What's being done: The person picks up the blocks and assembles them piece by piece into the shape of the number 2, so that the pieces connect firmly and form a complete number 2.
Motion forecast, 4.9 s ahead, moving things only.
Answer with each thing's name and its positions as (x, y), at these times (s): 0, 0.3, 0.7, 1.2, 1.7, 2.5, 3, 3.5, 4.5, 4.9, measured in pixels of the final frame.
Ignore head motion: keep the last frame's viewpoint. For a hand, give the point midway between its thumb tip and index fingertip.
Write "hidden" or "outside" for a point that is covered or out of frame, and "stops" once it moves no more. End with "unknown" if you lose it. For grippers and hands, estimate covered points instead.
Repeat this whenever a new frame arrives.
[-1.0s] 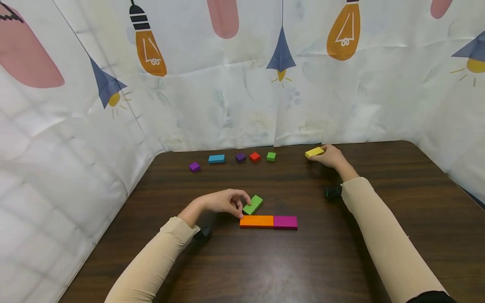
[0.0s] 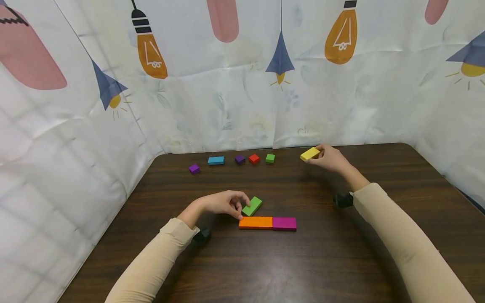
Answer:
yellow rectangular block: (310, 154) (307, 155) (300, 163) (292, 169) (286, 174) (277, 186) (273, 189) (267, 191) stops
right hand: (306, 156) (304, 157) (296, 165) (288, 171) (282, 177) (273, 188) (269, 191) (263, 194) stops

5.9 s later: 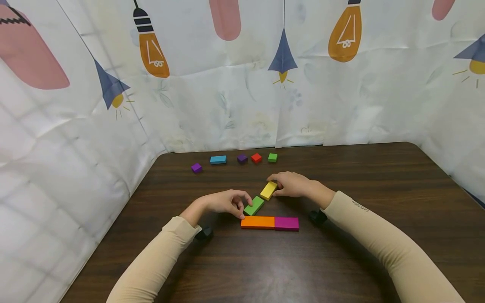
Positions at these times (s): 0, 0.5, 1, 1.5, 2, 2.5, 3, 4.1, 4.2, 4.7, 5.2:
right hand: (263, 190) (264, 190) (263, 191) (262, 191) (262, 192) (263, 190) (265, 180) (268, 158) stops

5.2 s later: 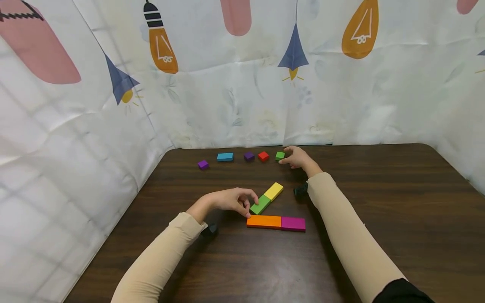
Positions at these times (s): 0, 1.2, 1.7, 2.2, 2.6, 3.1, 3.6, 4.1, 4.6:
small green cube: (280, 156) (280, 156) (287, 157) (291, 156) (290, 157) (287, 160) (285, 165) (283, 170) (283, 174)
right hand: (276, 155) (276, 157) (282, 157) (287, 157) (286, 158) (283, 161) (281, 166) (279, 172) (279, 176)

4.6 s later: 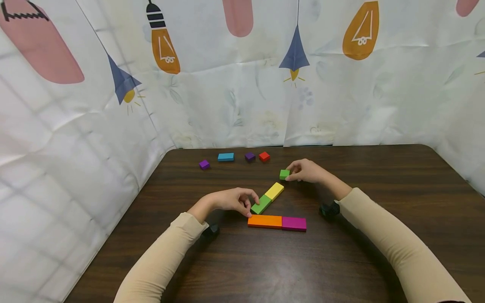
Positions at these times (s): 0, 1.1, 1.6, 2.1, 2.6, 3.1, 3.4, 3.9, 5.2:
right hand: (280, 176) (279, 183) (279, 183) (279, 184) (278, 184) (278, 183) (279, 183) (284, 183) (287, 195)

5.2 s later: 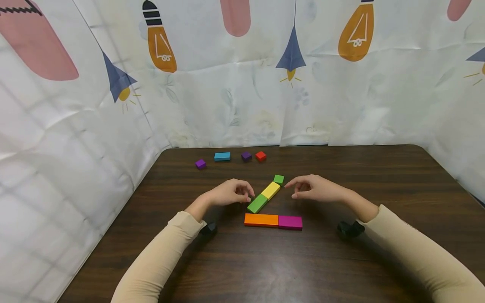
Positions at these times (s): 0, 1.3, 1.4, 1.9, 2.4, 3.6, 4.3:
left hand: (244, 200) (249, 165) (248, 164) (249, 150) (251, 151) (254, 155) (255, 155)
right hand: (283, 195) (272, 211) stops

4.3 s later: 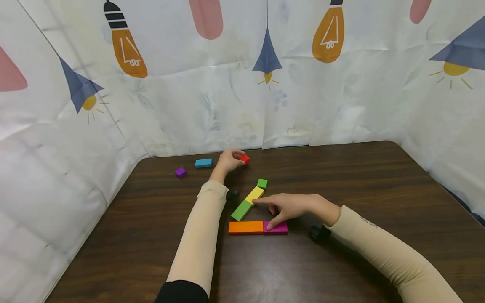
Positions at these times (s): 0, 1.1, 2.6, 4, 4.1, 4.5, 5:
small red cube: (245, 158) (253, 165) (260, 172) stops
left hand: (237, 159) (245, 165) (253, 172) stops

